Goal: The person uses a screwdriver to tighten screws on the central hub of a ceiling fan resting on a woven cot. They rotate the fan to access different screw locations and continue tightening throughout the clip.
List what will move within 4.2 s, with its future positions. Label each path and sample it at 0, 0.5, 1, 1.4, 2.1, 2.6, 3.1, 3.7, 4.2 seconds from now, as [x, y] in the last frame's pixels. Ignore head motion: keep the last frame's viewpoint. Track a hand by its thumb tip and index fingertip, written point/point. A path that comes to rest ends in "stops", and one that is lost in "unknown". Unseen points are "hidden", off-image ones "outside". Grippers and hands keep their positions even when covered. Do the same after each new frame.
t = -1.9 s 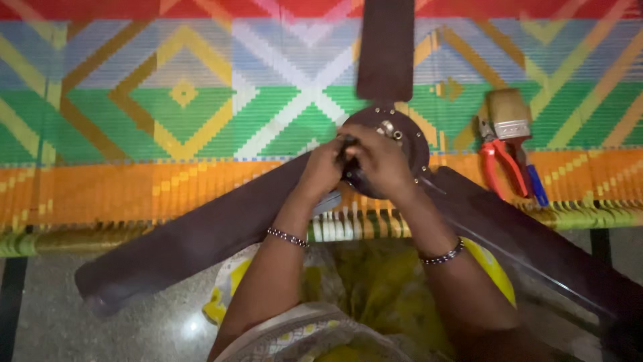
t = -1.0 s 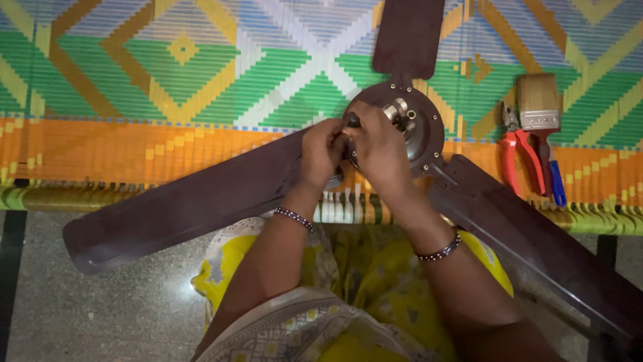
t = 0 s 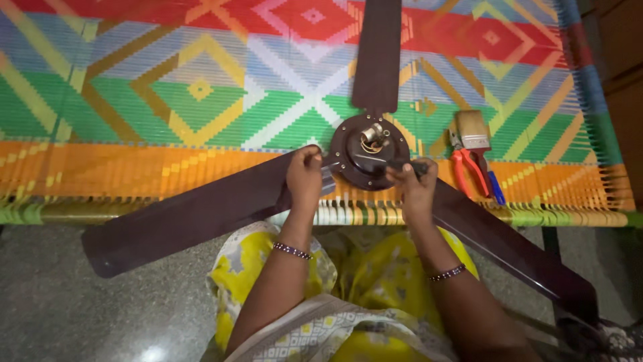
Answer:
black-handled screwdriver: [392, 163] [383, 169] [380, 169] [378, 170] [370, 162] [361, 158] [363, 157] [372, 162] [360, 150]
left hand: [318, 154]/[316, 148] [295, 149]/[285, 132] [308, 158]/[298, 144] [307, 151]/[303, 149] [301, 148]/[304, 155] [307, 149]/[303, 153] stops
right hand: [406, 164]/[416, 160] [398, 172]/[404, 163] [394, 173]/[402, 160] [391, 174]/[399, 161] [378, 165]/[380, 155] [376, 158]/[368, 154] [366, 163]/[372, 158] [383, 170]/[380, 157] [376, 156]/[366, 149]

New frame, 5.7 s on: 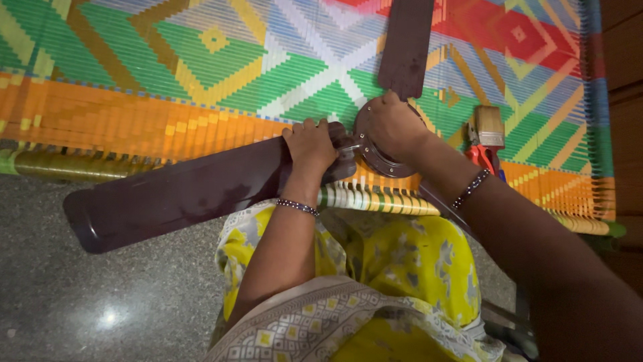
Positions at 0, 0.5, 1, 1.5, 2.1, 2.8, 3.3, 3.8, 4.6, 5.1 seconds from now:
black-handled screwdriver: hidden hidden [410, 172] [427, 200] [435, 216] hidden hidden hidden hidden hidden
left hand: [337, 154]/[324, 123] [334, 150]/[323, 124] [329, 147]/[318, 118] [291, 170]/[291, 144] unknown
right hand: [383, 136]/[385, 128] [381, 132]/[385, 130] [417, 188]/[413, 170] [433, 214]/[437, 208] [434, 238]/[428, 215] [439, 228]/[437, 210] [440, 239]/[438, 224] [448, 225]/[447, 210] [465, 211]/[462, 195] [454, 218]/[451, 202]

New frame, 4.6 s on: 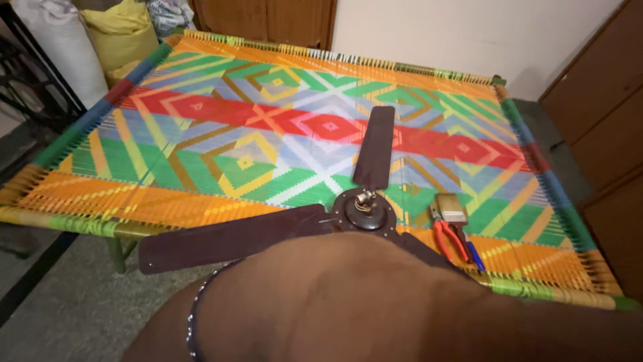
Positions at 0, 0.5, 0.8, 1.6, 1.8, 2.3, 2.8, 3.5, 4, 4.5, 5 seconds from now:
left hand: [469, 349]/[532, 335] [493, 361]/[551, 352] outside/[557, 356] outside outside [483, 343]/[523, 337] [426, 323]/[460, 314] [368, 258]/[366, 230] [361, 263]/[351, 233] [362, 267]/[353, 235] [360, 269]/[355, 237]
right hand: [440, 258]/[435, 246] [432, 264]/[427, 252] [430, 264]/[425, 252] [422, 282]/[432, 255] [423, 282]/[430, 256] [434, 278]/[432, 257] [442, 268]/[435, 249] [447, 251]/[442, 240] [417, 245]/[422, 232] stops

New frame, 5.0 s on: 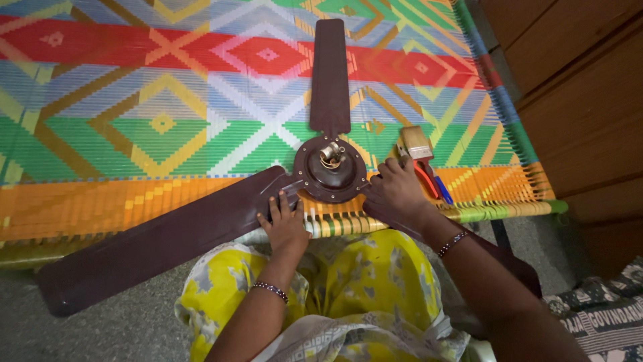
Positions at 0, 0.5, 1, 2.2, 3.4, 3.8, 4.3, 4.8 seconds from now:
left hand: [310, 236]/[299, 201] [310, 238]/[301, 204] [310, 237]/[301, 205] [308, 236]/[302, 205] [309, 236]/[307, 222] stops
right hand: [368, 207]/[374, 191] [375, 200]/[375, 190] [368, 185]/[370, 178] [365, 201]/[373, 193] [366, 205]/[360, 185] [378, 184]/[380, 175] [383, 180]/[380, 178] [380, 175]/[377, 175]

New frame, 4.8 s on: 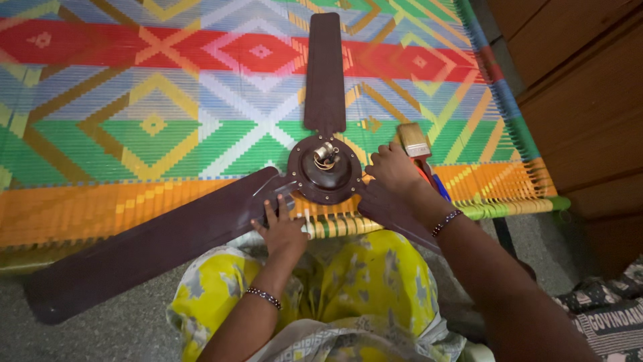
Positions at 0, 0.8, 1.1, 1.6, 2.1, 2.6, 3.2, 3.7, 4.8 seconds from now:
black-handled screwdriver: hidden hidden [373, 186] [351, 203] [330, 210] [321, 203] [324, 199] stops
right hand: [379, 173]/[376, 173] [366, 202]/[374, 186] [384, 202]/[380, 181] [353, 211]/[355, 198] [336, 220]/[335, 204] [330, 216]/[324, 200] [331, 214]/[329, 198] [332, 216]/[329, 201] [332, 210]/[324, 195]

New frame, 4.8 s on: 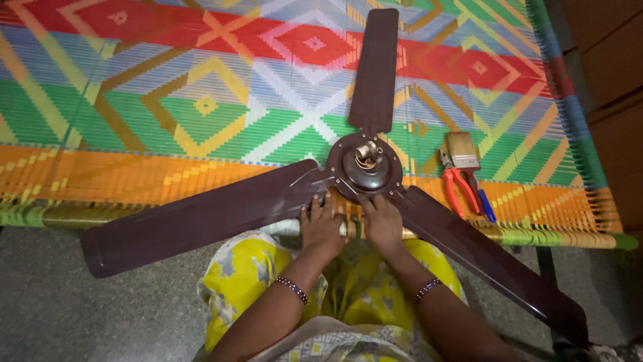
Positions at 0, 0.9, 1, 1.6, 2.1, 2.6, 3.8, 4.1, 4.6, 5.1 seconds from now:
black-handled screwdriver: [360, 199] [377, 207] [377, 207] [376, 209] [368, 209] [363, 197] [342, 210] [345, 208] [341, 209] [352, 205]
left hand: [346, 241]/[342, 218] [347, 240]/[342, 218] [347, 240]/[341, 218] [347, 241]/[340, 217] [348, 240]/[341, 216] [347, 241]/[341, 218] [301, 182]/[292, 170] [294, 183]/[285, 170] [300, 186]/[290, 171] [289, 163]/[290, 152]
right hand: [367, 212]/[360, 195] [384, 220]/[380, 207] [386, 221]/[380, 209] [382, 223]/[379, 209] [376, 224]/[371, 209] [371, 209]/[363, 194] [360, 228]/[347, 210] [357, 227]/[345, 208] [354, 226]/[343, 210] [356, 219]/[355, 204]

